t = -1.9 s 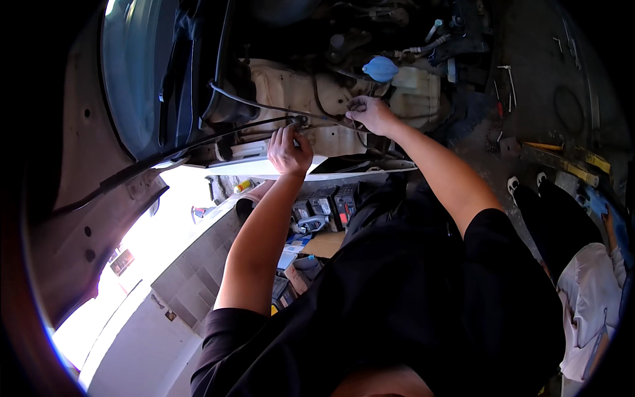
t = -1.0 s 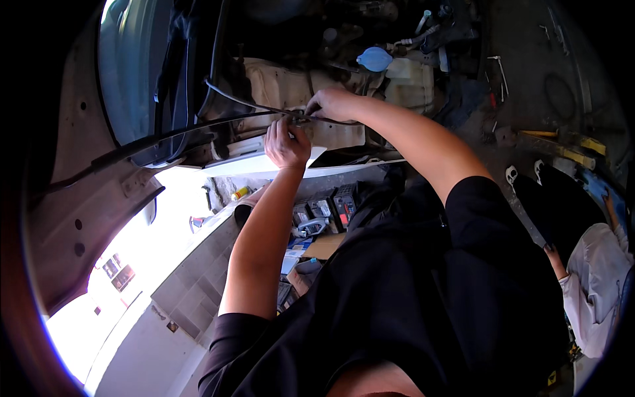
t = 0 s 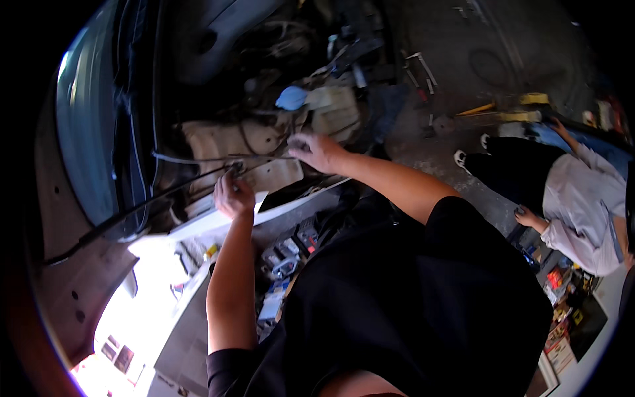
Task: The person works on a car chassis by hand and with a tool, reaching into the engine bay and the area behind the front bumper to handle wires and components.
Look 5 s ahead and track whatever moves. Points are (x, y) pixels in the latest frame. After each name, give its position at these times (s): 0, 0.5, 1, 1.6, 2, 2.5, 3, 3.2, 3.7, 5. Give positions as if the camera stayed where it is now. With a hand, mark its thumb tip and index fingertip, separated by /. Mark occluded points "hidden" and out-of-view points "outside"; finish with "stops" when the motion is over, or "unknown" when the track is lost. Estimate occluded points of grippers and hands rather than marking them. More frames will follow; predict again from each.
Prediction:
left hand: (236, 178)/(233, 171) (235, 172)/(233, 167) (242, 209)/(232, 204) (335, 218)/(333, 217) (374, 189)/(366, 187) (393, 257)/(394, 258) (388, 254)/(385, 252) (362, 246)/(364, 247) (349, 204)/(348, 205) (356, 229)/(353, 230)
right hand: (294, 153)/(296, 141) (488, 191)/(491, 192) (477, 221)/(474, 223) (511, 185)/(508, 188) (517, 172)/(516, 179) (527, 104)/(525, 107) (513, 115)/(510, 116) (517, 137)/(514, 141) (513, 190)/(511, 191) (506, 167)/(505, 176)

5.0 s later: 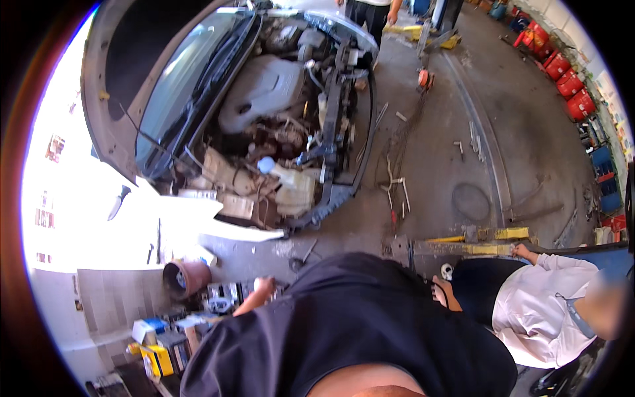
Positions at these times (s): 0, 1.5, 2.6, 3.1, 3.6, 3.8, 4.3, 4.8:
right hand: (435, 278)/(433, 286) (435, 274)/(431, 281) (428, 272)/(427, 278) (429, 273)/(425, 280) (430, 272)/(427, 281) (430, 272)/(428, 279) (430, 268)/(430, 275) (428, 265)/(428, 273)

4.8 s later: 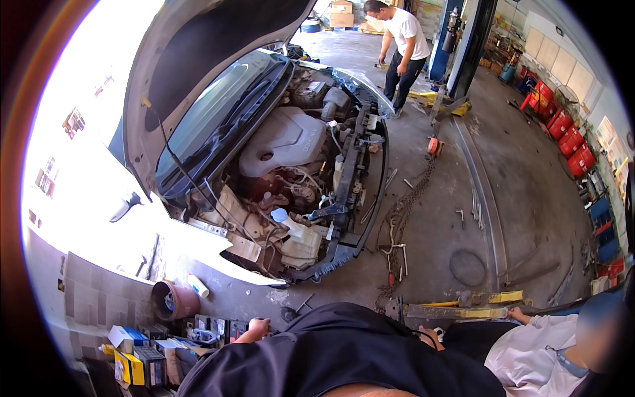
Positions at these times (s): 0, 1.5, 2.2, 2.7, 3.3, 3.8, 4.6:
left hand: (269, 320)/(269, 321) (258, 320)/(259, 322) (242, 272)/(242, 267) (216, 232)/(217, 227) (220, 228)/(222, 224) (215, 228)/(217, 225) (241, 243)/(243, 241)
right hand: (420, 325)/(419, 333) (413, 323)/(413, 329) (359, 218)/(372, 213) (271, 231)/(275, 231) (255, 237)/(257, 235) (257, 242)/(256, 242) (255, 229)/(259, 233)

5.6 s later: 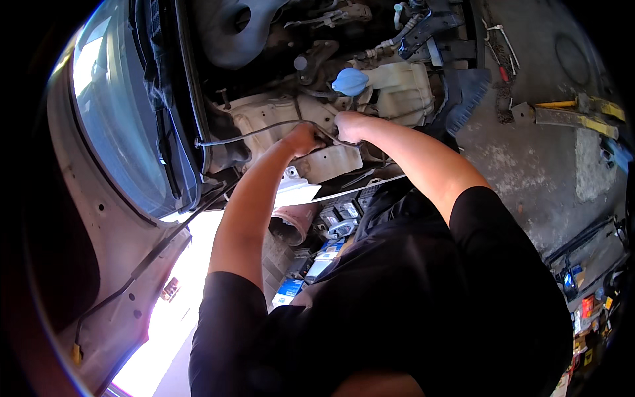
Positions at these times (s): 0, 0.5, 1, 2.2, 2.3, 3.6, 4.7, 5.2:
long thin black hose: (283, 123) (280, 121) (278, 123) (279, 129) (281, 126) (267, 124) stops
short black ground wire: (299, 112) (299, 109) (298, 111) (296, 112) (297, 111) (298, 99) (303, 97) (310, 93)
left hand: (324, 146)/(326, 139) (322, 146)/(325, 141) (322, 144)/(323, 137) (323, 143)/(318, 137) (324, 144)/(320, 138) (334, 130)/(333, 124) (336, 128)/(333, 120) (341, 128)/(338, 119)
right hand: (344, 135)/(345, 133) (339, 138)/(339, 135) (341, 138)/(341, 135) (335, 138)/(333, 133) (335, 138)/(332, 132) (530, 186)/(534, 182) (516, 237)/(517, 236) (518, 236)/(522, 233)

